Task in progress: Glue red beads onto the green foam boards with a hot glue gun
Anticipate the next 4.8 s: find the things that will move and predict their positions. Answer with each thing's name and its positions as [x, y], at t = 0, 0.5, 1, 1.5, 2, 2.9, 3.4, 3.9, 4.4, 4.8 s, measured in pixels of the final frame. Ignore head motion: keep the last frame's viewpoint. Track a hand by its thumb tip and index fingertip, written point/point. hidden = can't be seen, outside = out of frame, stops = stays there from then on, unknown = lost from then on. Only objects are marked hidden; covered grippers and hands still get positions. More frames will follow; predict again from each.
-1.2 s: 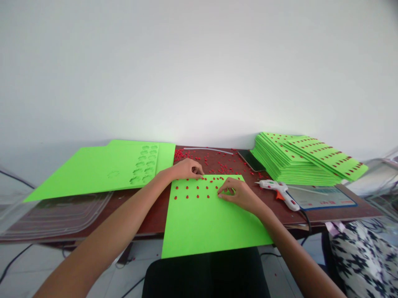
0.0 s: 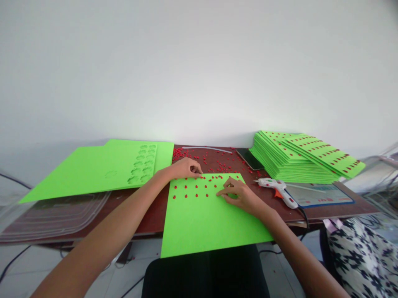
green foam board with rows of red beads: [210, 208] [215, 208] [219, 206] stops
white hot glue gun: [279, 188] [279, 188] [279, 188] [279, 188] [279, 188] [283, 185] [212, 195] stops
left hand: [202, 177]/[201, 175] [201, 176]/[202, 174] [201, 176]/[202, 174] [200, 176]/[202, 174] [201, 176]/[202, 174] [198, 188]/[204, 178] stops
right hand: [224, 196]/[217, 195] [226, 196]/[219, 193] [228, 195]/[220, 192] [228, 195]/[220, 193] [235, 189]/[228, 185] [271, 189]/[279, 199] [211, 205]/[222, 207] [213, 206]/[223, 209] stops

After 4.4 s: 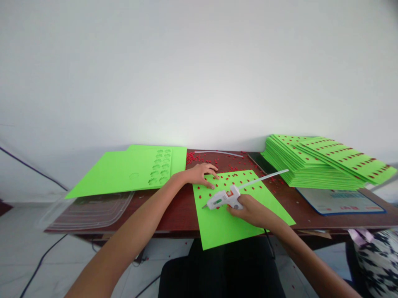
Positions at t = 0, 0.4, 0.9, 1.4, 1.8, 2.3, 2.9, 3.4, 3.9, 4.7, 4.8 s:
white hot glue gun: [228, 199] [229, 198] [239, 197] [239, 198] [240, 198] [246, 196] [249, 197] [250, 197] [257, 196] stops
right hand: [229, 207]/[234, 212] [230, 209]/[235, 212] [237, 207]/[248, 213] [239, 208]/[247, 213] [239, 209]/[247, 214] [243, 206]/[253, 212] [248, 207]/[259, 213] [249, 207]/[258, 212] [253, 205]/[266, 212] [257, 206]/[269, 214] [257, 207]/[270, 214]

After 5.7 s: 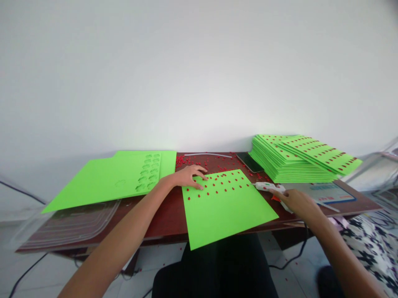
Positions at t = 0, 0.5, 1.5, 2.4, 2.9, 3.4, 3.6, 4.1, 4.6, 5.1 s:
left hand: [202, 189]/[206, 181] [200, 175]/[200, 175] [201, 175]/[200, 176] [198, 172]/[199, 173] stops
right hand: [271, 189]/[284, 203] [239, 171]/[235, 170] [217, 166]/[213, 168] [207, 179]/[205, 177] [211, 180]/[207, 180] [212, 179]/[208, 178] [213, 181]/[210, 180] [212, 178]/[209, 177] [209, 181]/[208, 181] [210, 183]/[209, 181]

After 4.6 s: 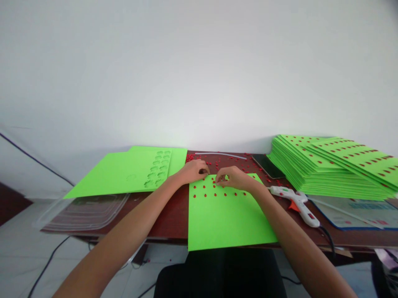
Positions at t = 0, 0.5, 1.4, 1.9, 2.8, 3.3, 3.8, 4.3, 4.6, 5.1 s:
small red bead: hidden [218, 183] [216, 184] [194, 199] [193, 207] stops
right hand: [219, 184]/[217, 184] [220, 186]/[219, 183] [220, 185]/[216, 183] [198, 201]/[196, 200] [198, 207]/[192, 209] [197, 207]/[193, 208] [221, 168]/[218, 167] [223, 172]/[218, 173] stops

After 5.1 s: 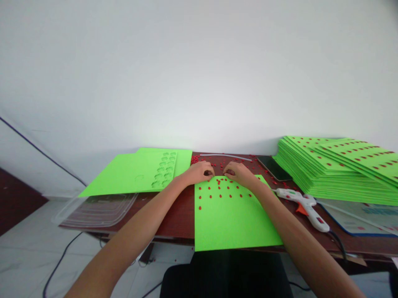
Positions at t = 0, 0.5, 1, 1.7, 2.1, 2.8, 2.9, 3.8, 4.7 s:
small red bead: hidden [219, 178] [215, 192] [215, 193] [212, 200] [211, 205] [211, 207] stops
right hand: [228, 174]/[225, 174] [223, 178]/[220, 178] [217, 196]/[215, 192] [219, 194]/[215, 193] [216, 202]/[213, 200] [214, 208]/[210, 206] [216, 206]/[210, 206] [217, 208]/[212, 209] [216, 210]/[213, 211]

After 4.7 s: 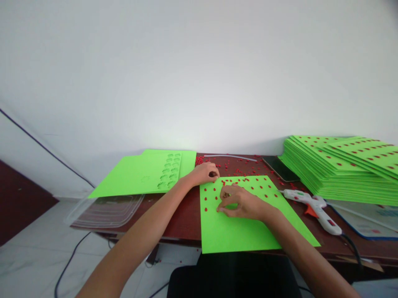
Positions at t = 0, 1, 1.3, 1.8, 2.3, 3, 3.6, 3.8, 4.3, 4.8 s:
small red bead: hidden hidden hidden hidden [225, 189] [230, 183] [228, 208] stops
left hand: [217, 177]/[218, 178] [216, 177]/[218, 178] [215, 174]/[210, 166] [215, 174]/[208, 166] [220, 175]/[220, 174] stops
right hand: [222, 212]/[219, 213] [236, 174]/[233, 173] [233, 179]/[228, 178] [228, 190]/[226, 188] [229, 191]/[227, 187] [234, 185]/[230, 183] [231, 209]/[229, 207] [232, 207]/[229, 206] [234, 208]/[230, 210] [237, 212]/[234, 214]

